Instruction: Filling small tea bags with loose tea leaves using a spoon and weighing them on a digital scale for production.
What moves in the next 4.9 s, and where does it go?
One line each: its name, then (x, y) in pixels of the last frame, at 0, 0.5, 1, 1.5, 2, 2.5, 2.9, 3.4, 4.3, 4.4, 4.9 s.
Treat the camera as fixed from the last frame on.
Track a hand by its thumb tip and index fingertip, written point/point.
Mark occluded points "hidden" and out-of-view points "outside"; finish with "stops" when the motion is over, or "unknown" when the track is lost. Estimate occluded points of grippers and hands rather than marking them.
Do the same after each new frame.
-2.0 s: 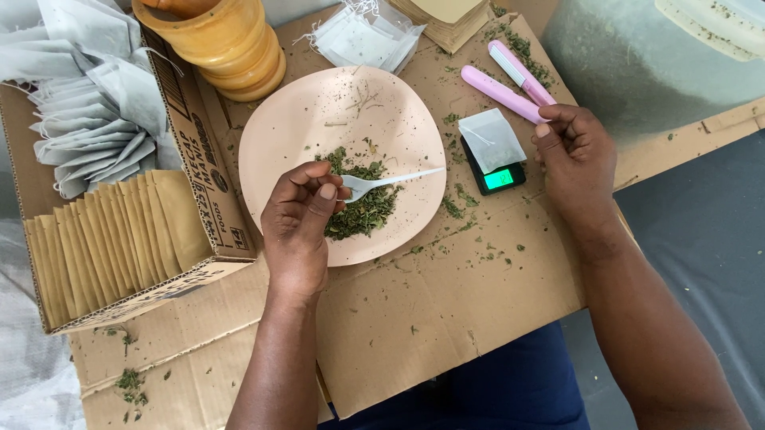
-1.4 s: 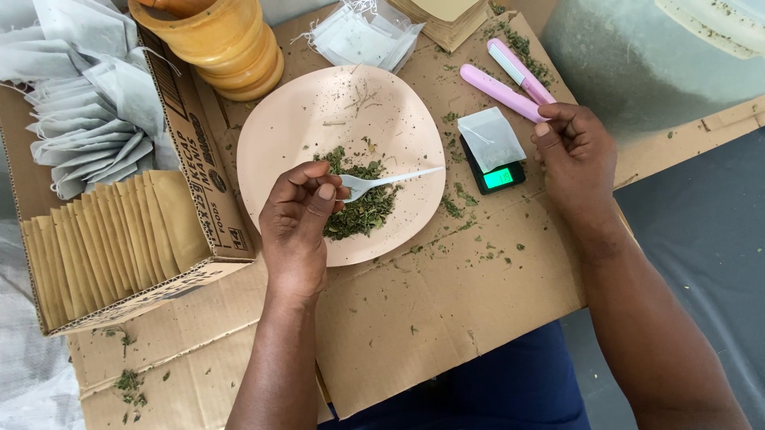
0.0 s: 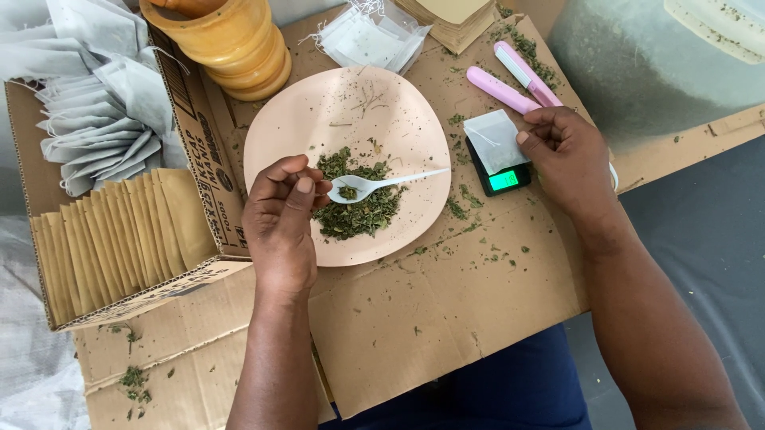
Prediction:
white tea bag: (496, 141) (497, 141) (503, 135) (495, 115) (301, 157) (271, 151) stops
white plastic spoon: (377, 184) (377, 184) (377, 184) (377, 184) (377, 184) (377, 184) (377, 184) (377, 184) (387, 182) (387, 183) (389, 173)
left hand: (305, 181)/(301, 161) (306, 181)/(302, 161) (307, 180)/(303, 161) (320, 185)/(314, 163) (291, 180)/(284, 160) (260, 174)/(258, 169) (254, 171)/(253, 166) (258, 173)/(256, 168) stops
right hand: (529, 132)/(528, 117) (526, 134)/(526, 117) (531, 131)/(526, 120) (528, 124)/(527, 119) (333, 157)/(329, 153) (326, 172)/(319, 164) (329, 182)/(325, 170) (324, 187)/(325, 176) (341, 177)/(332, 170) (343, 180)/(334, 174) (345, 166)/(335, 159)

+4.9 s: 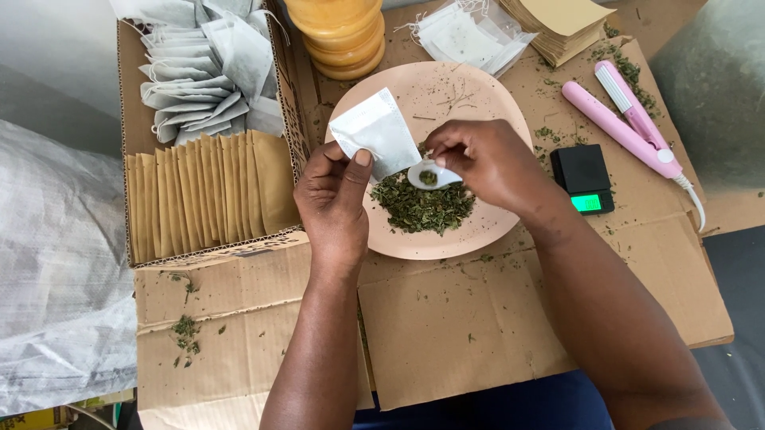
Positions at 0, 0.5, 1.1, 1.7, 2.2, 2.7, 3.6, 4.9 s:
white tea bag: (375, 133) (376, 133) (379, 134) (401, 156) (398, 166) (418, 176) (443, 192) (443, 195)
white plastic spoon: (443, 176) (452, 170) (463, 161) (468, 152) (467, 149) (482, 141) (489, 146) (485, 148)
left hand: (364, 153)/(361, 147) (366, 152)/(363, 146) (369, 152)/(366, 148) (380, 158)/(380, 151) (380, 153)/(387, 143) (406, 170)/(407, 167) (427, 181)/(431, 194) (427, 180)/(427, 200)
right hand: (435, 160)/(427, 151) (448, 152)/(439, 138) (491, 173)/(480, 158) (504, 165)/(490, 153) (506, 159)/(490, 146) (520, 143)/(512, 135) (556, 128)/(522, 129) (539, 138)/(513, 128)

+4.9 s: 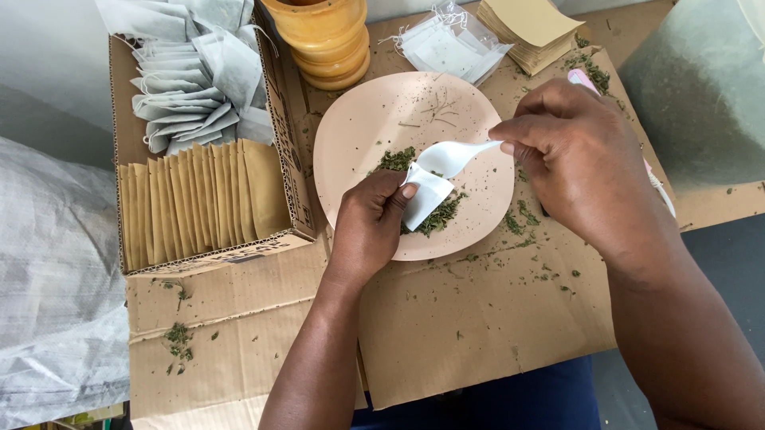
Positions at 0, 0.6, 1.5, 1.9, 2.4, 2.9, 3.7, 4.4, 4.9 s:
white tea bag: (427, 196) (422, 194) (402, 172) (424, 179) (429, 186) (418, 182) stops
white plastic spoon: (466, 152) (467, 158) (444, 169) (489, 166) stops
left hand: (411, 182)/(412, 201) (407, 180)/(404, 203) (382, 167)/(397, 160) (414, 179)/(416, 152) (406, 180)/(412, 167) (394, 175)/(396, 167) stops
right hand: (513, 141)/(489, 132) (503, 154)/(492, 141) (455, 171)/(450, 154) (443, 173)/(439, 162) (447, 173)/(444, 161) (577, 148)/(559, 134) (615, 172)/(583, 150) stops

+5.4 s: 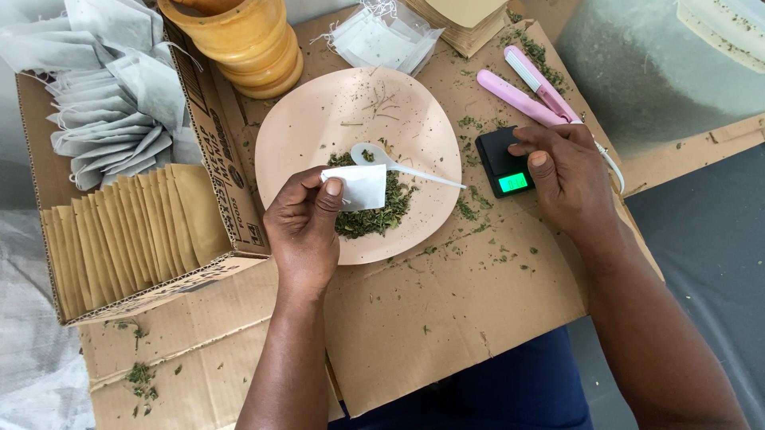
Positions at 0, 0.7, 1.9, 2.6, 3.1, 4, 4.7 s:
white tea bag: (357, 188) (359, 187) (358, 187) (362, 188) (363, 189) (513, 136) (512, 136)
left hand: (329, 182)/(332, 175) (331, 182)/(334, 177) (329, 182)/(334, 175) (333, 182)/(338, 176) (343, 186)/(345, 176) (344, 190)/(354, 168) (345, 189)/(358, 171)
right hand: (540, 147)/(515, 131) (538, 158)/(540, 126) (538, 159)/(535, 127) (463, 171)/(461, 146) (380, 189)/(375, 172) (533, 133)/(519, 115) (529, 136)/(516, 115)

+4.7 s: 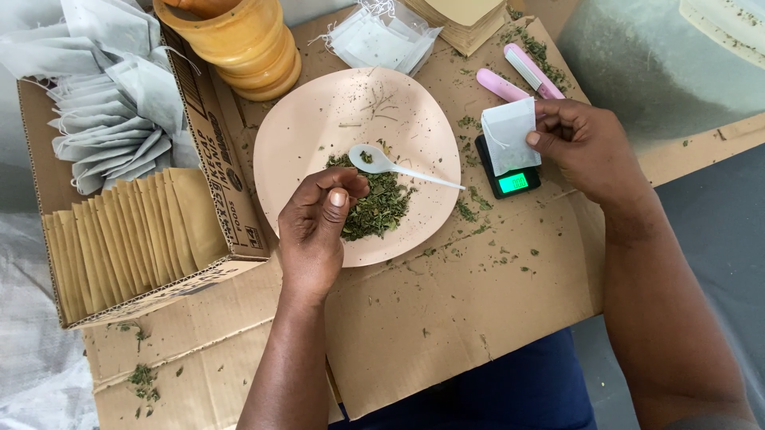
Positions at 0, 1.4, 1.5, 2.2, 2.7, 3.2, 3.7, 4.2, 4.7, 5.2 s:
right hand: (528, 136)/(514, 115) (546, 128)/(542, 116) (545, 129)/(540, 116) (544, 127)/(540, 117) (545, 128)/(539, 117) (544, 127)/(540, 117) (545, 128)/(540, 117) (544, 128)/(539, 117) (549, 126)/(545, 115) (565, 61)/(564, 43)

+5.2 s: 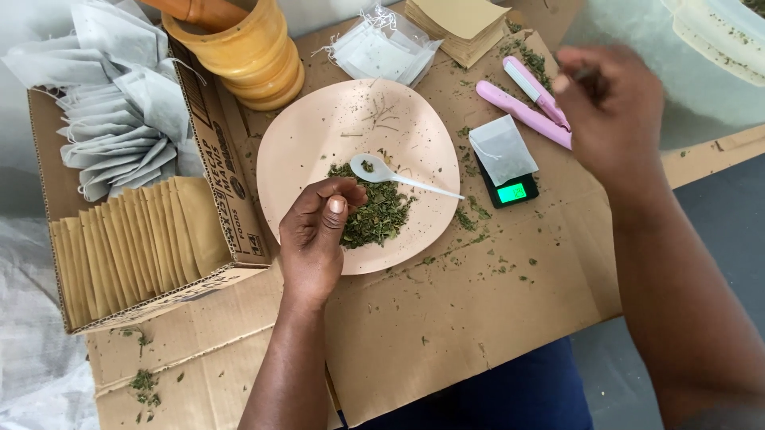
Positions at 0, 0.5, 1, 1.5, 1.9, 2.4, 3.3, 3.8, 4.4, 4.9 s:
brown paper sachet: (463, 16) (463, 16) (452, 20) (453, 17) (454, 17) (356, 185) (357, 197) (361, 197) (367, 193) (363, 214)
left hand: (338, 199)/(353, 185) (335, 198)/(347, 183) (332, 197)/(345, 182) (332, 197)/(345, 183) (331, 195)/(334, 180) (342, 196)/(282, 149) (344, 195)/(322, 187) (338, 194)/(324, 196) (363, 200)/(336, 169) (366, 204)/(355, 198)
right hand: (562, 75)/(561, 59) (495, 39)/(477, 6) (490, 31)/(471, 29) (491, 29)/(483, 28) (498, 18)/(516, 38) (410, 171)/(403, 165) (404, 184)/(408, 161) (402, 191)/(402, 167) (409, 189)/(408, 161) (381, 215)/(378, 182)

